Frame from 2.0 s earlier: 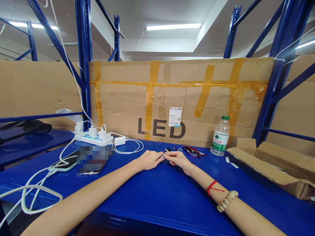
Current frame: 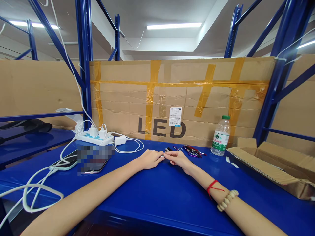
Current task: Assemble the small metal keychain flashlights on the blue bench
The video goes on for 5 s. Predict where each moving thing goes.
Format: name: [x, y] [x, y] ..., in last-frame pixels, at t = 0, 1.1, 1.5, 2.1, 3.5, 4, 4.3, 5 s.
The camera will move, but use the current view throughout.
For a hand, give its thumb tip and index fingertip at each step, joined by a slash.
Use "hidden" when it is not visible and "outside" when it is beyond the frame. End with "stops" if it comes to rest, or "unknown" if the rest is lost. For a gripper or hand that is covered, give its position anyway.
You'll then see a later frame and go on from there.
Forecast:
left hand: [165, 158]/[162, 159] [165, 155]/[165, 155] [164, 155]/[166, 152] [164, 155]/[163, 156] [165, 155]/[166, 158] [163, 154]/[166, 153] [164, 153]/[167, 152] [165, 152]/[168, 150]
right hand: [163, 155]/[163, 155] [164, 155]/[164, 152] [165, 153]/[165, 153] [164, 153]/[167, 157] [166, 156]/[167, 157] [165, 153]/[168, 157] [166, 150]/[167, 154] [167, 151]/[169, 149]

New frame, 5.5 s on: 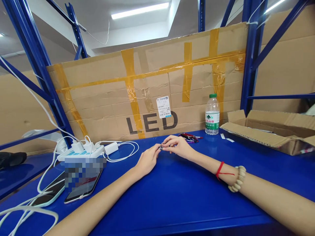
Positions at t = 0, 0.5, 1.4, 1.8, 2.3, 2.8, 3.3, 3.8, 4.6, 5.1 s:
small purple metal keychain flashlight: [161, 147] [163, 150] [162, 146] [171, 140] stops
right hand: [163, 149]/[162, 148] [163, 154]/[166, 155] [162, 148]/[165, 149] [172, 141]/[175, 142] [177, 141]/[178, 142] [180, 148]/[181, 148] [175, 147]/[174, 149] [174, 145]/[173, 147] [175, 146]/[172, 148] [176, 146]/[174, 147]

